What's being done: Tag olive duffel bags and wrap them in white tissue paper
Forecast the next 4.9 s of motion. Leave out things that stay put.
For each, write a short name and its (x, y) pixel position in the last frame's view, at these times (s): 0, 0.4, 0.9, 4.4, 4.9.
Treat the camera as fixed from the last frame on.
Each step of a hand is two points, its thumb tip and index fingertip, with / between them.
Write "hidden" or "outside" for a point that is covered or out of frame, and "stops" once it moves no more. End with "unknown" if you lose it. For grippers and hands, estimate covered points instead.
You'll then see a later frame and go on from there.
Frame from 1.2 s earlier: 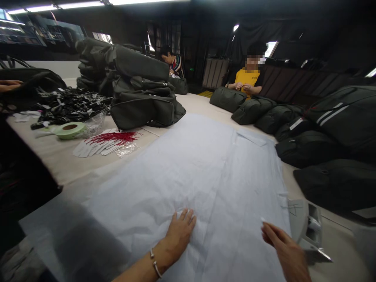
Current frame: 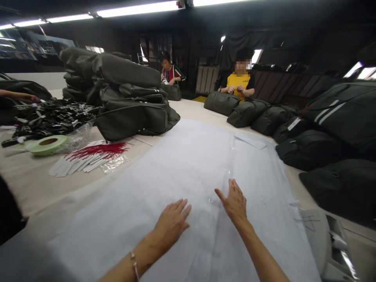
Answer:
white tissue paper sheet: (173, 208) (173, 208) (173, 208) (163, 228) (152, 240)
left hand: (186, 226)/(192, 207) (196, 194)/(197, 178) (196, 174)/(197, 161) outside outside
right hand: (217, 190)/(229, 180) (208, 179)/(214, 171) (211, 163)/(215, 153) outside unknown

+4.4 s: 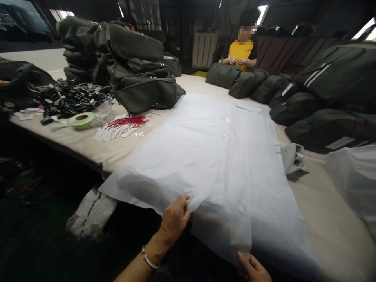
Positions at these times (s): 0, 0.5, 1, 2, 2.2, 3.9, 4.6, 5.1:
white tissue paper sheet: (191, 161) (188, 162) (186, 160) (185, 159) (186, 159) (183, 153) stops
small piece of clear tape: hidden hidden hidden hidden hidden (315, 159) (229, 157) (211, 165)
left hand: (184, 209)/(189, 209) (196, 219)/(196, 218) (202, 241)/(202, 210) (204, 199)/(208, 200) (204, 198)/(206, 199) (197, 202)/(204, 193) (208, 202)/(211, 194) (209, 203)/(210, 194)

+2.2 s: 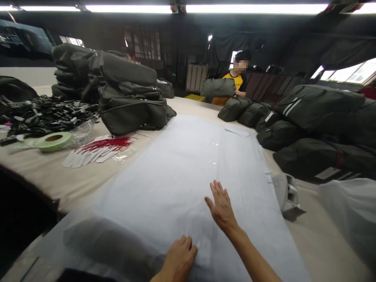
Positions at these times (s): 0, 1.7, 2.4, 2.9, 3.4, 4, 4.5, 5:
white tissue paper sheet: (170, 192) (168, 183) (168, 183) (168, 183) (168, 183) (168, 183) (177, 175) (177, 176)
small piece of clear tape: hidden (313, 204) (209, 222) (190, 221) (209, 194) stops
left hand: (189, 252)/(192, 253) (180, 258)/(190, 242) (193, 263)/(197, 248) (194, 264)/(196, 248) (194, 199)/(196, 187) (201, 164)/(199, 155) (201, 227)/(207, 200) (166, 255)/(176, 223)
right hand: (207, 198)/(210, 185) (302, 209)/(305, 212) (211, 219)/(213, 213) (201, 216)/(210, 214) (212, 184)/(216, 180) (204, 161)/(207, 154) (212, 166)/(216, 156) (223, 262)/(220, 231)

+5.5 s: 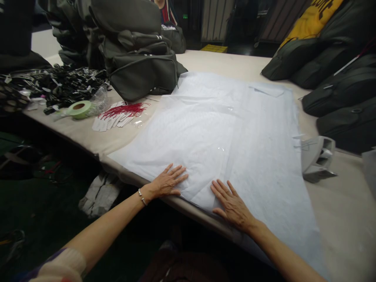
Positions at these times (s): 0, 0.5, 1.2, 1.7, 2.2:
left hand: (181, 193)/(188, 176) (205, 215)/(205, 212) unknown
right hand: (214, 207)/(211, 187) (215, 207)/(209, 188) (349, 159)/(342, 163) unknown

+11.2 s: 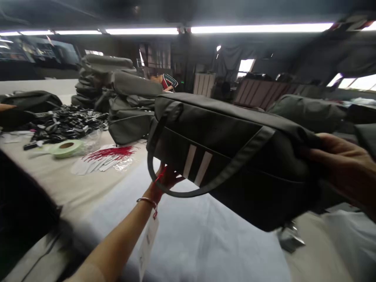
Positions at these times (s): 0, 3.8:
olive duffel bag with white stripes: (232, 157) (174, 181)
left hand: (169, 158)/(179, 160) (161, 165)/(165, 154)
right hand: (306, 143)/(299, 144) (211, 173)/(217, 172)

